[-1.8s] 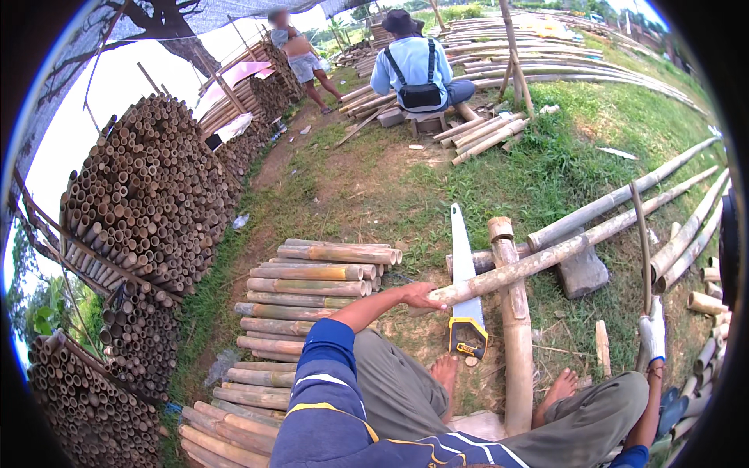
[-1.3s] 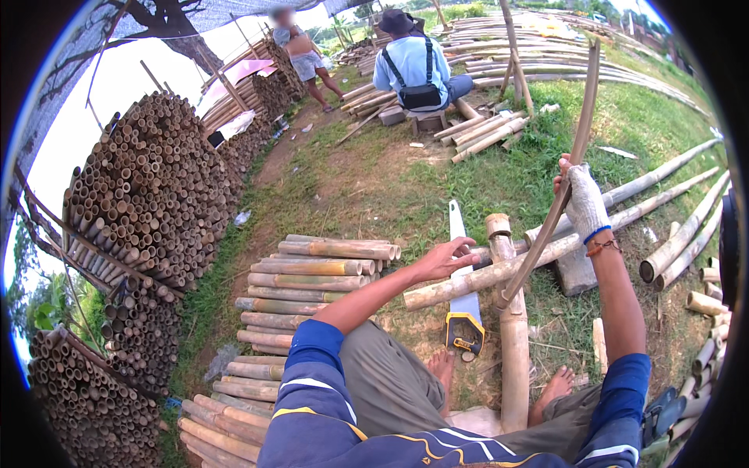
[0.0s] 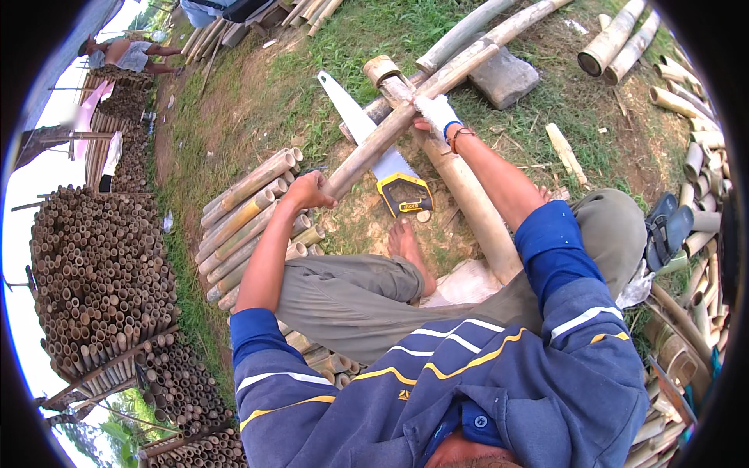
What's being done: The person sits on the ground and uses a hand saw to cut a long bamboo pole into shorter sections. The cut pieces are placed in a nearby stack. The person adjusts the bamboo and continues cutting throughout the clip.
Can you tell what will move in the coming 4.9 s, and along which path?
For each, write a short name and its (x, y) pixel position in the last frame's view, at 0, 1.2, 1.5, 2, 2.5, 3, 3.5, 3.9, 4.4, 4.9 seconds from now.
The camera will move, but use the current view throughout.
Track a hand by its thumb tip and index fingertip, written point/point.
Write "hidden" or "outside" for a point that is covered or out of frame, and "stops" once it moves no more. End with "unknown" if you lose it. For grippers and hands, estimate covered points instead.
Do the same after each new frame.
long mottled bamboo pole: (451, 77) (484, 52) (472, 55) (473, 56) (461, 70) (455, 72) (459, 75) (443, 88) (438, 88) (443, 92)
thin bamboo measuring slat: (412, 109) (427, 102) (452, 109) (550, 98) (580, 78) (572, 78) (563, 152) (541, 148) (534, 154) (534, 154)
left hand: (335, 206)/(320, 187) (361, 193)/(343, 178) (368, 175)/(350, 150) (345, 202)/(341, 175) (288, 251)/(285, 228) (310, 238)/(306, 205) (334, 220)/(329, 192) (295, 248)/(294, 222) (319, 233)/(311, 203) (343, 228)/(341, 199)
right hand: (409, 97)/(422, 102) (430, 86)/(445, 92) (455, 85)/(458, 90) (538, 81)/(555, 80) (563, 86)/(584, 76) (562, 93)/(577, 77) (565, 160)/(575, 152) (527, 149)/(538, 137) (439, 157)/(452, 136) (443, 159)/(456, 135)

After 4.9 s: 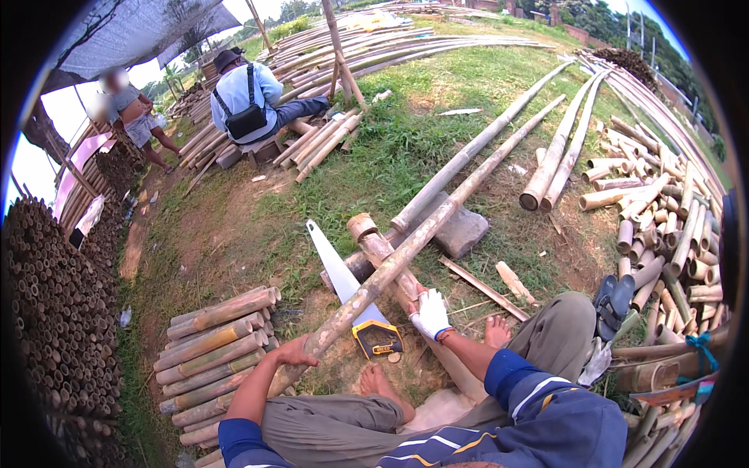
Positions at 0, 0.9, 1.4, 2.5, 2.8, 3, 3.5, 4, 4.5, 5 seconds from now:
long mottled bamboo pole: (412, 247) (397, 265) (397, 265) (409, 250) (408, 250) (408, 251) (405, 252) (407, 250) (390, 257) (372, 273)
left hand: (318, 366)/(315, 340) (303, 374)/(305, 360) (304, 371)/(301, 351) (305, 373)/(305, 357) (304, 373)/(301, 357) (305, 373)/(303, 356) (302, 370)/(300, 353) (297, 372)/(299, 355) (268, 384)/(264, 365) (268, 383)/(259, 365)
right hand: (410, 305)/(420, 284) (412, 305)/(422, 285) (412, 304)/(422, 283) (410, 305)/(421, 285) (409, 305)/(420, 285) (410, 306)/(420, 285) (409, 305)/(419, 285) (408, 305)/(418, 285) (408, 304)/(418, 283) (388, 306)/(389, 285)

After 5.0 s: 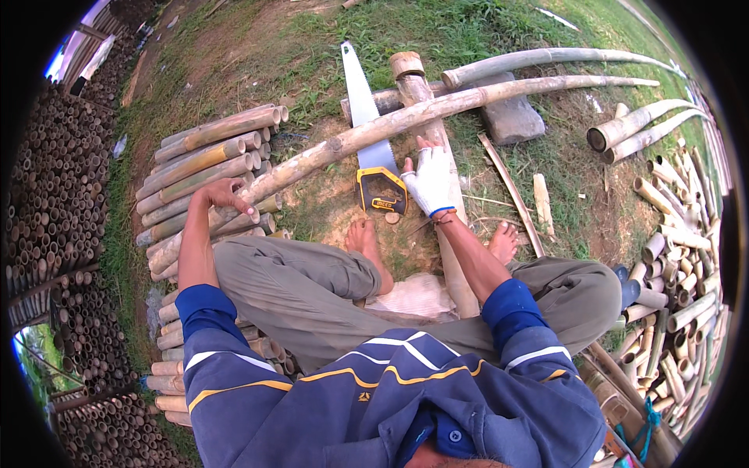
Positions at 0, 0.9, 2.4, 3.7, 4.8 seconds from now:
long mottled bamboo pole: (404, 119) (412, 121) (360, 138) (386, 128) (405, 120)
hand saw with yellow and black handle: (372, 140) (385, 159) (451, 230) (456, 235) (494, 202)
left hand: (249, 214)/(246, 191) (266, 195)/(259, 180) (283, 182)/(268, 166) (297, 187)/(292, 161) (342, 164)/(329, 140)
right hand: (410, 161)/(421, 138) (386, 224)/(384, 213) (509, 251)/(504, 231) (499, 259)/(500, 228) (550, 282)/(562, 244)

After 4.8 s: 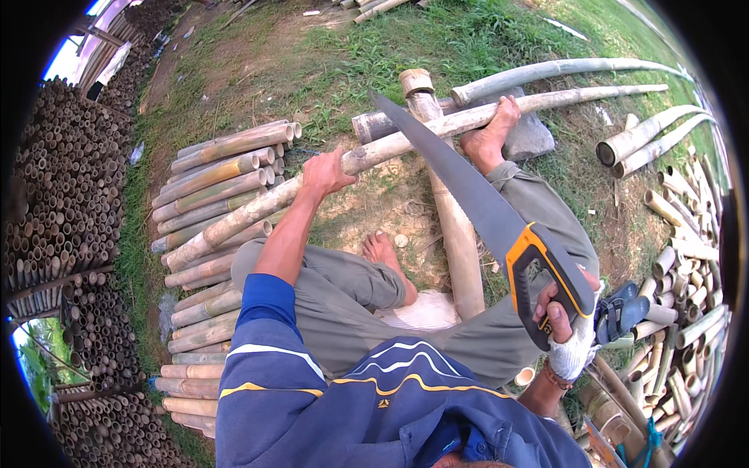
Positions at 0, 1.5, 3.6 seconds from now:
long mottled bamboo pole: (415, 137) (459, 121) (427, 137)
hand saw with yellow and black handle: (497, 222) (425, 172) (418, 162)
left hand: (354, 180)/(341, 156) (377, 168)/(367, 146) (392, 171)/(378, 148)
right hand: (552, 303)/(566, 263) (433, 243)/(441, 213) (443, 230)/(447, 193)

